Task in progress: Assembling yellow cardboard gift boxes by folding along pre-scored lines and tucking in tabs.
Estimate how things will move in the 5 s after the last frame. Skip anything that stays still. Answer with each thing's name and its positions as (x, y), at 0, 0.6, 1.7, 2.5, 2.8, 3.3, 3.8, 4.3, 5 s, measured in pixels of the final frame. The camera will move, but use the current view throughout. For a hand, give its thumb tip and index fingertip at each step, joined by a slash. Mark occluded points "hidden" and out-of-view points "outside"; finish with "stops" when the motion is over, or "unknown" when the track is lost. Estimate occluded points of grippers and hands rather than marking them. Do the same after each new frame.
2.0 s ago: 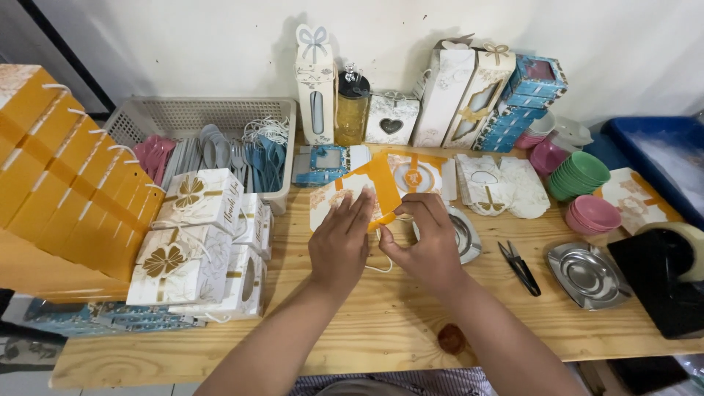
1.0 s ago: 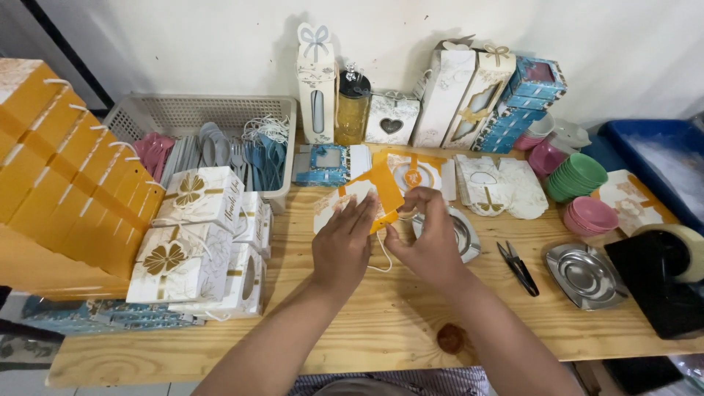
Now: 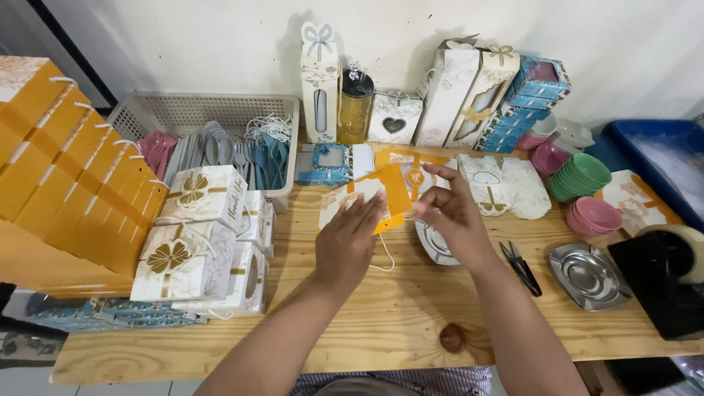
yellow and white cardboard gift box: (367, 198) (347, 184) (376, 203) stops
white handle string: (389, 259) (381, 225) (410, 233) (407, 239) stops
left hand: (373, 227)/(385, 200) (337, 188)/(320, 177) (376, 215)/(377, 204) (374, 216)/(382, 208) stops
right hand: (415, 206)/(425, 165) (364, 278)/(372, 274) (417, 206)/(420, 197) (413, 211)/(424, 195) (409, 215)/(416, 199) (408, 216)/(403, 208) (408, 214)/(403, 206) stops

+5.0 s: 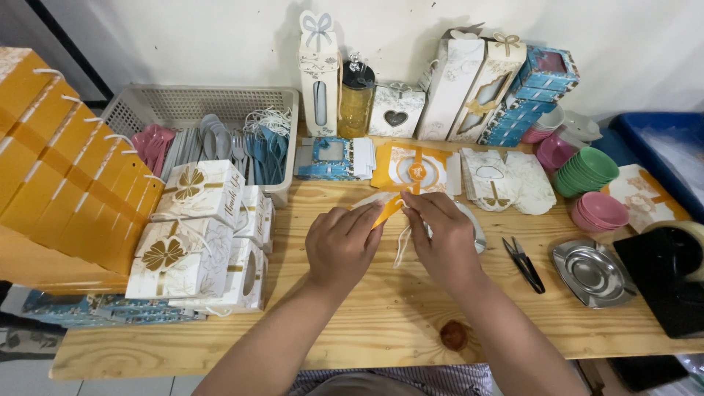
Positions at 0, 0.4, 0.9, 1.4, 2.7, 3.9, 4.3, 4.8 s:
yellow and white cardboard gift box: (380, 204) (381, 204) (381, 205) (381, 207) (384, 207) (408, 208) (393, 198) (385, 200)
left hand: (376, 218)/(380, 207) (375, 217)/(381, 208) (374, 219)/(380, 208) (376, 220)/(381, 209) (377, 218)/(399, 199) (393, 229)/(412, 220) (388, 245)/(397, 211) (384, 219)/(383, 214)
right hand: (409, 209)/(402, 198) (415, 208)/(402, 202) (405, 210)/(401, 203) (408, 206)/(400, 203) (401, 209)/(405, 198) (417, 218)/(407, 216) (399, 214)/(396, 207) (394, 220)/(392, 213)

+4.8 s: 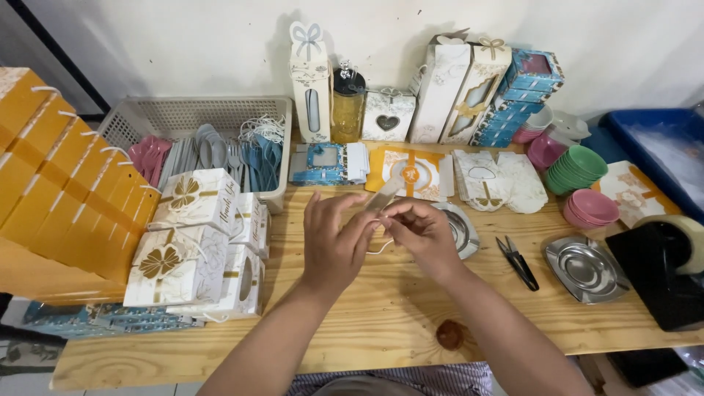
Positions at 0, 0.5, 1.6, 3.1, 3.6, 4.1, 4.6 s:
white handle string: (384, 242) (374, 220) stops

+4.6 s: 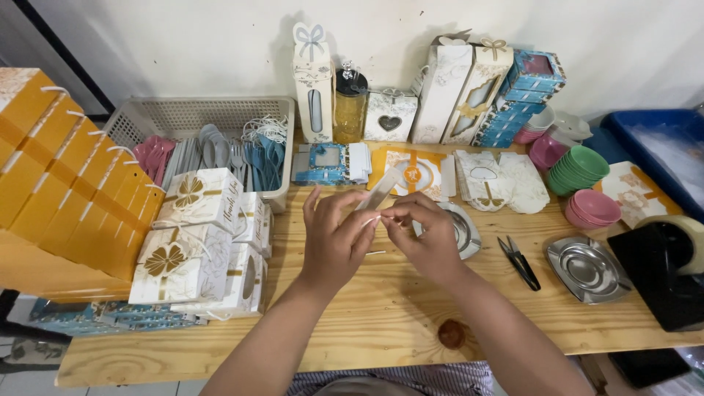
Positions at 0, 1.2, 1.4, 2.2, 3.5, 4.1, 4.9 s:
yellow and white cardboard gift box: (374, 197) (375, 193) (375, 193) (372, 194) (374, 193) (372, 196) (348, 170)
white handle string: (376, 219) (384, 214) (382, 217) (379, 222) (382, 214) (376, 254) (349, 260)
left hand: (375, 220)/(379, 215) (377, 221)/(376, 220) (379, 225)/(377, 224) (377, 220)/(377, 220) (371, 217)/(370, 218) (370, 227)/(350, 192) (337, 194)/(326, 184)
right hand: (387, 220)/(383, 212) (402, 211)/(396, 208) (393, 216)/(390, 213) (385, 220)/(380, 216) (396, 207)/(392, 212) (390, 213)/(382, 191) (371, 277)/(369, 275)

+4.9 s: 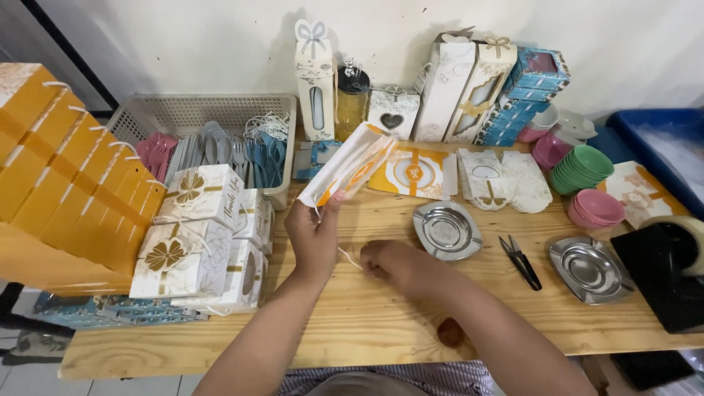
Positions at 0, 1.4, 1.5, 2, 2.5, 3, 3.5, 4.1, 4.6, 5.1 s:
yellow and white cardboard gift box: (349, 168) (355, 187) (359, 193) (368, 213) (368, 211) (371, 207) (372, 209) (370, 210) (369, 218) (367, 221)
white handle string: (350, 259) (416, 197) (411, 204) (399, 201) (406, 221) (397, 218) (396, 216) (397, 217) (381, 230) (380, 228)
left hand: (338, 192)/(327, 182) (330, 197)/(307, 173) (334, 199)/(309, 173) (366, 208)/(365, 193) (379, 224)/(372, 220) (365, 216)/(372, 212) (370, 218)/(377, 219) (381, 222)/(385, 213) (364, 218)/(375, 230) (367, 224)/(377, 236)
right hand: (372, 275)/(370, 274) (444, 173)/(442, 163) (434, 180)/(433, 168) (403, 198)/(406, 190) (420, 198)/(442, 178) (405, 210)/(441, 175) (402, 216)/(429, 184) (399, 217)/(432, 183) (392, 222)/(415, 185) (386, 223)/(393, 203)

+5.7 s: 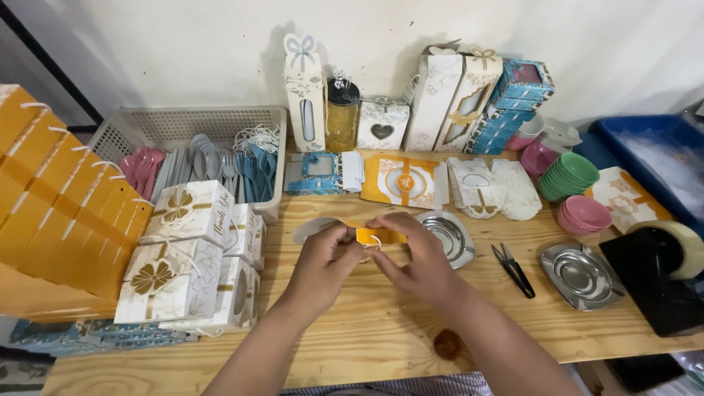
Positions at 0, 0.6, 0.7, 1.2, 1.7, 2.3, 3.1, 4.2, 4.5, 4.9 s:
yellow and white cardboard gift box: (363, 235) (361, 233) (357, 242) (366, 287) (334, 262) (352, 284) stops
white handle string: (376, 241) (366, 224) (370, 223) (382, 239) (390, 246) (374, 232) (377, 235) (380, 244) (381, 244) (378, 237)
left hand: (363, 242)/(371, 243) (346, 234)/(343, 242) (349, 234)/(352, 241) (383, 246)/(387, 246) (387, 253)/(388, 251) (373, 243)/(378, 235) (382, 245)/(381, 239) (379, 251)/(375, 243) (379, 252)/(376, 246) (375, 247)/(369, 243)
right hand: (369, 248)/(376, 217) (387, 226)/(390, 189) (382, 233)/(384, 195) (386, 250)/(375, 230) (398, 235)/(399, 236) (381, 239)/(379, 236) (386, 235)/(382, 230) (388, 235)/(388, 245) (387, 234)/(386, 242) (388, 235)/(384, 232)

